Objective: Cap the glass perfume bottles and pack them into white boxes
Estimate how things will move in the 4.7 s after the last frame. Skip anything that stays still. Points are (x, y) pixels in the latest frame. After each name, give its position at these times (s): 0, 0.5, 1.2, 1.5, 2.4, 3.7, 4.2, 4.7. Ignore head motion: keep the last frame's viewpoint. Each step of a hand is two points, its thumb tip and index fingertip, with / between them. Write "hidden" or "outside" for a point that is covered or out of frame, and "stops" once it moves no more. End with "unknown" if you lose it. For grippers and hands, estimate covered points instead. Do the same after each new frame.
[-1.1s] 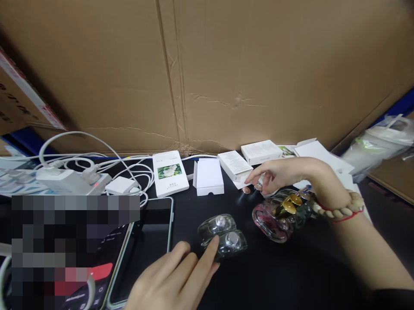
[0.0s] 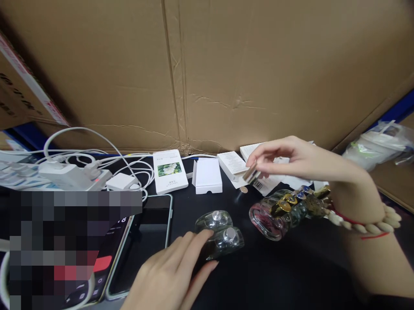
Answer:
green glass perfume bottle: (224, 243) (220, 245) (228, 251) (241, 241) (271, 227) (288, 258) stops
silver perfume cap: (251, 175) (234, 234) (234, 237) (244, 232) (274, 210) (303, 241) stops
row of capped colored perfume bottles: (287, 211) (287, 211) (287, 211) (287, 211) (299, 211) (325, 232) stops
left hand: (205, 256)/(209, 235) (211, 257)/(211, 240) (219, 270)/(220, 242) (230, 277)/(247, 243) (295, 210)/(280, 198) unknown
right hand: (254, 168)/(246, 172) (240, 246)/(223, 241) (235, 267)/(220, 237) (243, 254)/(231, 225) (308, 200)/(288, 183) (263, 191)/(262, 190) (260, 189)/(253, 191) (258, 183)/(252, 183)

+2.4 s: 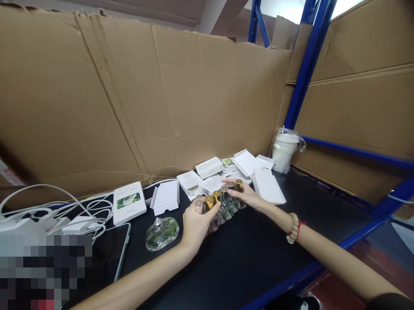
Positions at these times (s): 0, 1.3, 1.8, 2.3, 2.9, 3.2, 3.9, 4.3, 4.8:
green glass perfume bottle: (202, 220) (206, 238) (206, 238) (206, 238) (206, 238) (206, 238) (206, 238) (213, 226) (209, 228)
silver perfume cap: (199, 207) (210, 221) (210, 221) (210, 221) (210, 221) (210, 221) (210, 221) (211, 213) (202, 217)
small silver spray nozzle: hidden hidden hidden (196, 186) (230, 255) (251, 216) (251, 203) (229, 245) (230, 231)
right hand: (223, 192)/(220, 185) (208, 197)/(208, 196) (207, 195)/(202, 199) (198, 191)/(195, 192) (224, 255)/(221, 251) (249, 220)/(249, 216) (247, 207)/(248, 202) (223, 255)/(226, 254) (224, 240)/(230, 233)

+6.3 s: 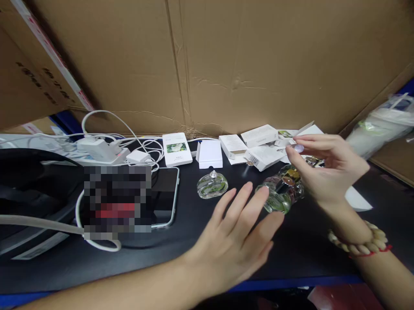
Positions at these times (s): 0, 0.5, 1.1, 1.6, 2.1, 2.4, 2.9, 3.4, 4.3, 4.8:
green glass perfume bottle: (212, 185) (211, 186) (219, 206) (214, 215) (214, 216) (212, 217) (212, 216) (213, 216) (219, 214) (219, 215)
small silver spray nozzle: (298, 148) (228, 192) (228, 181) (221, 201) (221, 200) (221, 204) (221, 200) (222, 202) stops
left hand: (265, 235)/(279, 215) (206, 199)/(206, 167) (209, 214)/(220, 189) (207, 217)/(226, 201) (206, 219)/(222, 204) (209, 219)/(222, 208) (216, 218)/(220, 208) (216, 217)/(223, 206) stops
right hand: (287, 148)/(294, 147) (223, 195)/(212, 189) (227, 186)/(217, 174) (223, 207)/(213, 198) (219, 214)/(209, 194) (215, 212)/(214, 202) (220, 209)/(220, 209) (217, 218)/(233, 219) (243, 175)/(233, 165) (241, 173)/(235, 163)

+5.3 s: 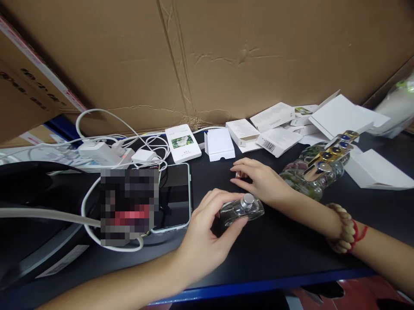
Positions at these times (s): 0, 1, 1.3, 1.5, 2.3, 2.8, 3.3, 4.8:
green glass perfume bottle: (241, 211) (241, 211) (243, 209) (243, 210) (237, 214) (241, 209) (281, 180) (272, 161)
silver perfume cap: (240, 176) (254, 179) (254, 179) (256, 183) (254, 199) (251, 199) (282, 171) (278, 144)
row of capped colored perfume bottles: (328, 159) (328, 159) (328, 159) (328, 159) (328, 159) (328, 159) (328, 159) (319, 163)
left hand: (241, 216)/(246, 202) (246, 220)/(250, 201) (247, 209)/(256, 201) (246, 207)/(254, 202) (248, 216)/(253, 194) (239, 214)/(246, 190) (242, 220)/(257, 210) (243, 219)/(257, 206)
right hand: (233, 178)/(229, 173) (267, 167)/(246, 167) (265, 168)/(244, 166) (273, 178)/(250, 167) (241, 211)/(249, 206) (238, 214)/(235, 211) (277, 176)/(271, 183) (297, 178)/(303, 143)

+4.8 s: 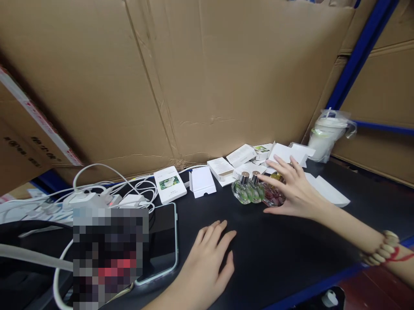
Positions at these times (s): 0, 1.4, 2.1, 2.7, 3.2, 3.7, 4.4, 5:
row of capped colored perfume bottles: (274, 189) (278, 183) (273, 181) (271, 180) stops
open white cardboard box: (329, 191) (329, 191) (329, 191) (329, 191) (303, 196) (264, 204) (220, 215) (212, 221)
left hand: (225, 251)/(236, 235) (226, 251)/(237, 236) (225, 250)/(237, 235) (226, 252)/(236, 235) (227, 252)/(237, 235) (237, 263)/(232, 222) (205, 224)/(201, 205) (208, 230)/(180, 202)
right hand: (262, 204)/(256, 177) (286, 187)/(274, 163) (287, 179)/(277, 155) (269, 189)/(264, 164) unknown

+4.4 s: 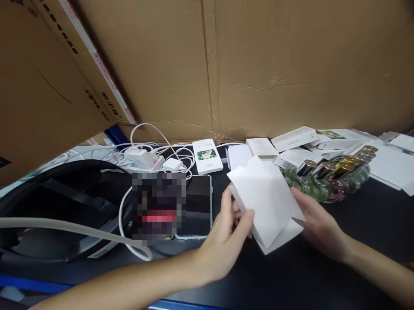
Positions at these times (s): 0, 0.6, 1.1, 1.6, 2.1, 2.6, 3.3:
left hand: (253, 210)/(244, 187) (259, 220)/(222, 177) (270, 224)/(235, 172) (244, 214)/(254, 188) (233, 206)/(247, 192) (234, 208)/(260, 199) (237, 205)/(266, 202)
right hand: (287, 188)/(252, 195) (271, 228)/(248, 194) (267, 242)/(260, 186) (261, 238)/(256, 189) (268, 231)/(264, 184) (259, 232)/(261, 185) (260, 233)/(259, 186)

